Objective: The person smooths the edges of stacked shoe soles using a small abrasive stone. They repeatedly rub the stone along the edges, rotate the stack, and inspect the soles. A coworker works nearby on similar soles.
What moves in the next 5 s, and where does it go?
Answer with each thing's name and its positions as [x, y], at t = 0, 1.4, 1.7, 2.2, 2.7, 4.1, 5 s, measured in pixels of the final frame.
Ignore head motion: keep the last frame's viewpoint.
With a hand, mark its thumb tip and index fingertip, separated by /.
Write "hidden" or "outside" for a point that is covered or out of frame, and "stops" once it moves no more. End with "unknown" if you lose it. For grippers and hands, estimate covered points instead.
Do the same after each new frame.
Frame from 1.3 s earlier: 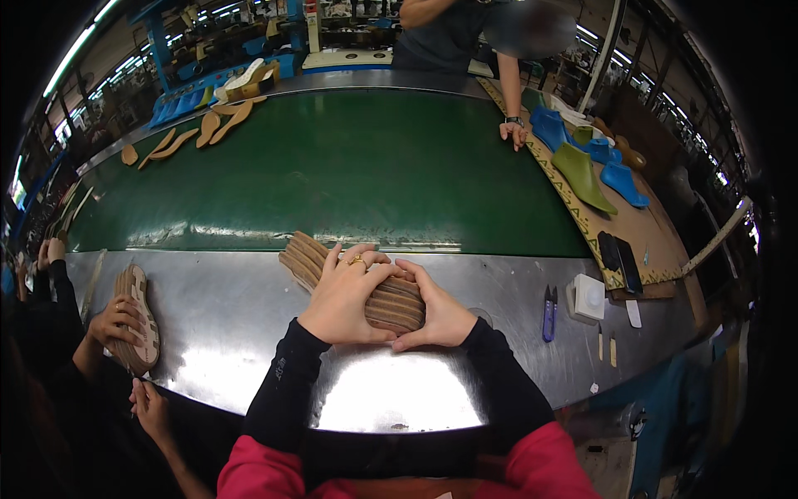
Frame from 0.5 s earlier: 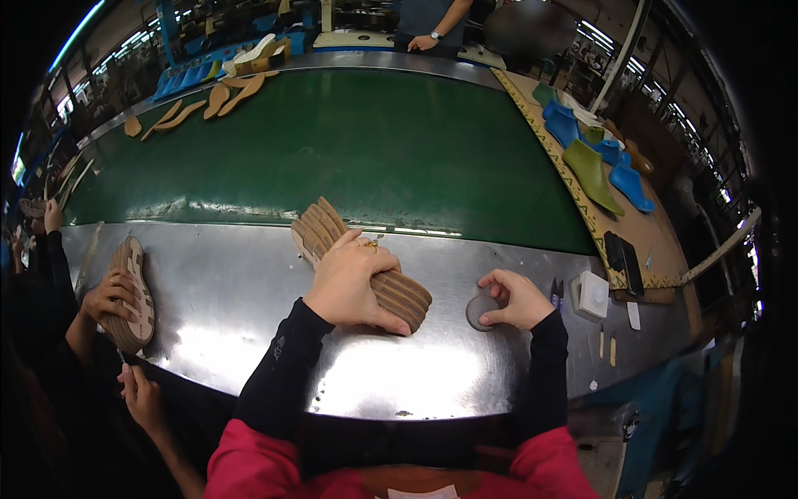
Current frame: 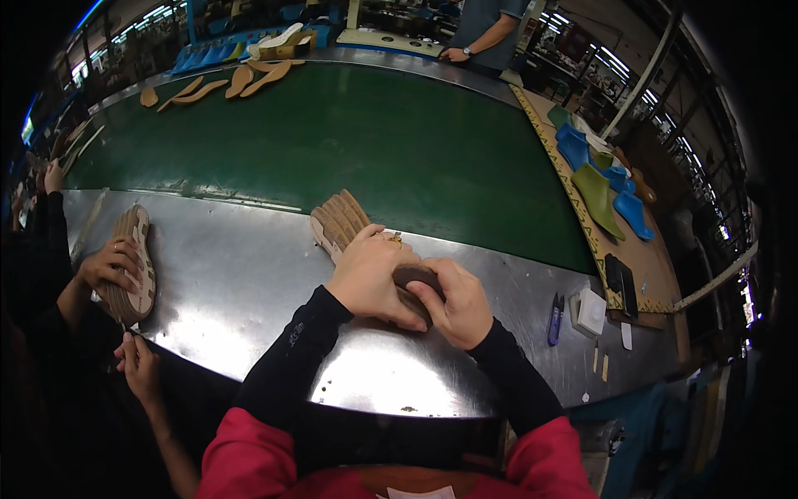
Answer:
round gray abrasive stone: [416, 278] [416, 276] [455, 318] [441, 307] [427, 295] [463, 318] [463, 300]
right hand: [414, 288]/[423, 274] [426, 290]/[431, 282] [453, 324]/[458, 319] [433, 316]/[441, 310] [425, 307]/[432, 299] [454, 321]/[459, 315] [451, 308]/[458, 305]

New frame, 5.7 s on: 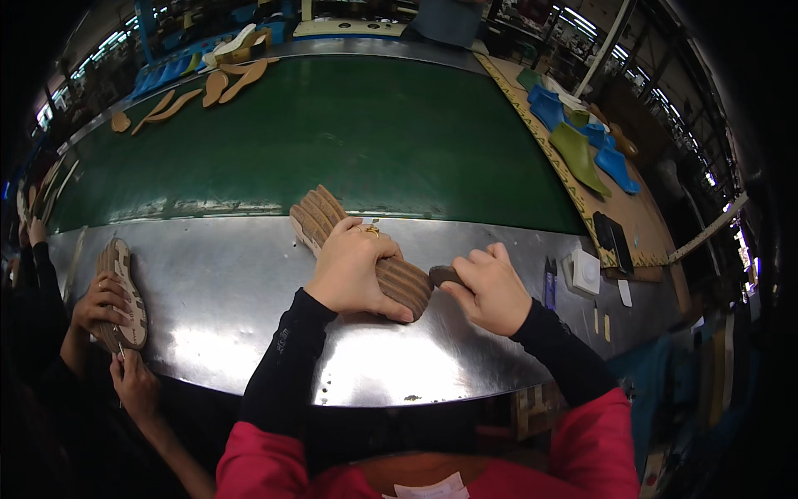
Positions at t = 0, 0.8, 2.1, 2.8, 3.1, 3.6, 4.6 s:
round gray abrasive stone: [446, 277] [447, 281] [421, 251] [423, 261] [427, 255] [452, 270] [452, 232]
left hand: [408, 317]/[398, 255] [408, 316]/[406, 212] [408, 314]/[403, 212] [410, 314]/[406, 219] [408, 316]/[409, 234] [408, 318]/[404, 259] [304, 299]/[328, 212]
right hand: [442, 277]/[455, 274] [433, 288]/[443, 282] [418, 266]/[431, 263] [420, 270]/[431, 267] [423, 270]/[435, 266] [443, 286]/[454, 284] [450, 228]/[448, 224]

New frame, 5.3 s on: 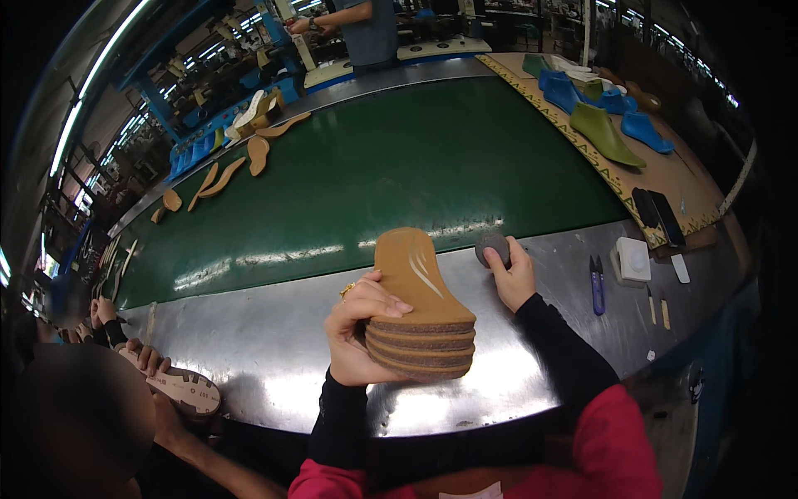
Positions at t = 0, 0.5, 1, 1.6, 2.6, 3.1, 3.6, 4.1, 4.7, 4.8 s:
stack of brown shoe soles: [418, 312] [418, 310] [408, 295] [403, 285] [371, 291] [372, 287] [436, 312] [443, 333] [439, 341] [437, 342]
round gray abrasive stone: [493, 249] [493, 262] hidden hidden [491, 265] [491, 265] [491, 265] [491, 265] [497, 269] [499, 268]
left hand: [427, 367]/[396, 316] [430, 363]/[393, 301] [423, 337]/[385, 280] [419, 316]/[380, 268] [279, 289]/[318, 261] [290, 282]/[313, 242] [364, 283]/[383, 250] [371, 316]/[407, 255] [408, 344]/[412, 274] [415, 356]/[409, 285]
right hand: [488, 251]/[493, 247] [491, 260]/[500, 234] [416, 338]/[422, 287] [410, 326]/[429, 258] [434, 326]/[445, 266] [434, 330]/[441, 267] [487, 366]/[505, 293] [503, 332]/[516, 269] [489, 272]/[498, 257] [490, 276]/[496, 252]

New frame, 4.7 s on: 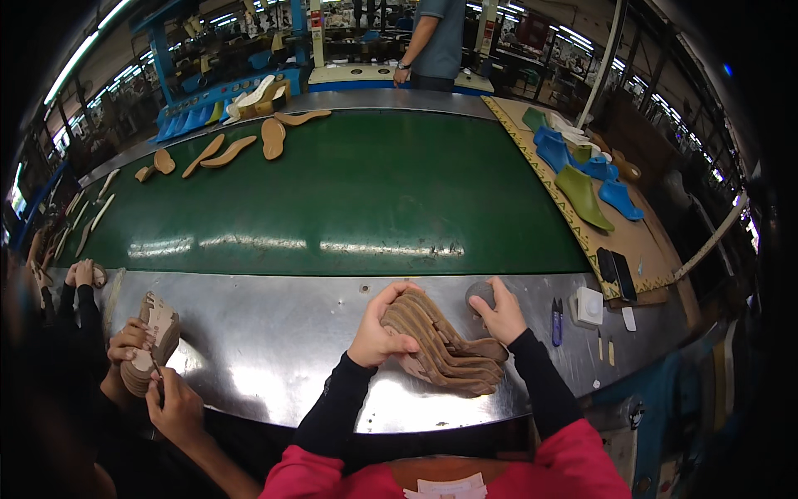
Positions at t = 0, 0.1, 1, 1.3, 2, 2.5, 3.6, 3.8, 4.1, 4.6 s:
stack of brown shoe soles: [439, 349] [438, 350] [453, 397] [450, 398] [456, 402] [464, 402] [477, 405] [473, 405] [461, 396] [439, 394]
round gray abrasive stone: [481, 297] [493, 297] [529, 356] [510, 384] [517, 403] [527, 377] [521, 370] [522, 381] [528, 375] [491, 371]
left hand: [419, 349]/[417, 291] [424, 360]/[416, 300] [469, 423]/[444, 364] [477, 424]/[455, 370] [480, 438]/[465, 383] [486, 432]/[472, 376] [503, 431]/[487, 376] [497, 432]/[481, 381] [484, 422]/[459, 368] [463, 420]/[436, 363]
right hand: [472, 299]/[480, 287] [482, 302]/[488, 283] [501, 357]/[517, 323] [484, 381]/[502, 347] [482, 397]/[501, 367] [497, 385]/[516, 353] [493, 376]/[517, 355] [495, 386]/[512, 369] [498, 381]/[516, 361] [477, 379]/[492, 357]

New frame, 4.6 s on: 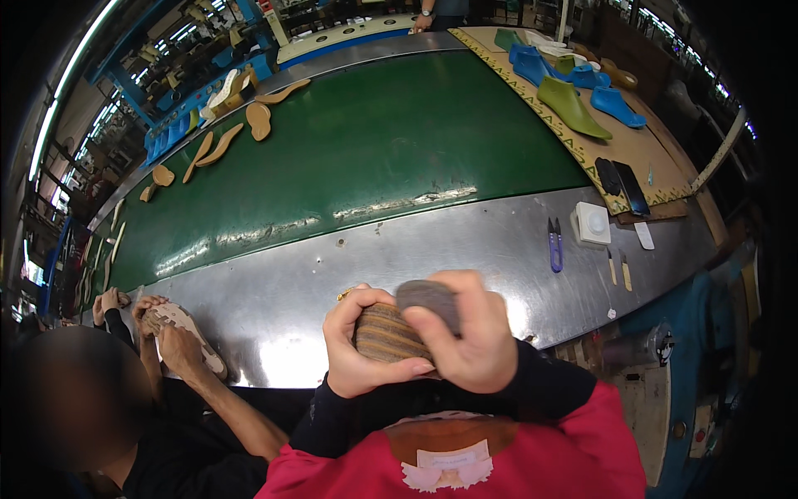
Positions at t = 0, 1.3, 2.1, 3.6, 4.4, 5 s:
stack of brown shoe soles: [394, 337] [389, 313] [386, 312] [391, 287] [385, 284] [386, 283]
round gray abrasive stone: [428, 307] [511, 275] [511, 275] [511, 275] [473, 303] [453, 310]
left hand: [423, 364]/[389, 304] [308, 312]/[316, 282] [309, 311]/[316, 276] [372, 306]/[368, 235] [433, 338]/[414, 280] [434, 335]/[416, 276]
right hand: [421, 318]/[433, 291] [451, 333]/[473, 267] [426, 337]/[445, 273] [413, 327]/[441, 285] [472, 300]/[476, 280] [443, 299]/[449, 278]

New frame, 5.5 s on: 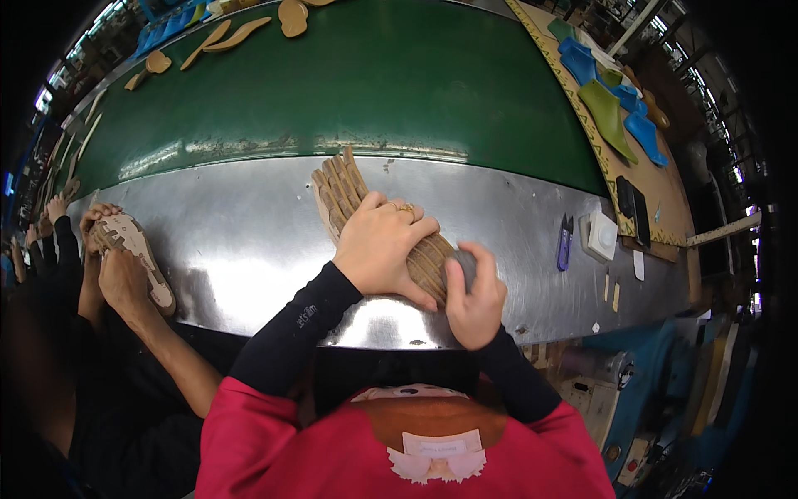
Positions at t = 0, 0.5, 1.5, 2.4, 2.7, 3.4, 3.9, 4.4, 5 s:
round gray abrasive stone: [460, 271] [458, 271] [461, 265] [460, 274] [461, 268] [483, 302] [468, 281] [473, 302] [475, 290]
right hand: [454, 266]/[466, 245] [448, 266]/[459, 245] [456, 261]/[469, 241] [450, 266]/[460, 246] [461, 274]/[473, 260] [463, 291]/[473, 287] stops

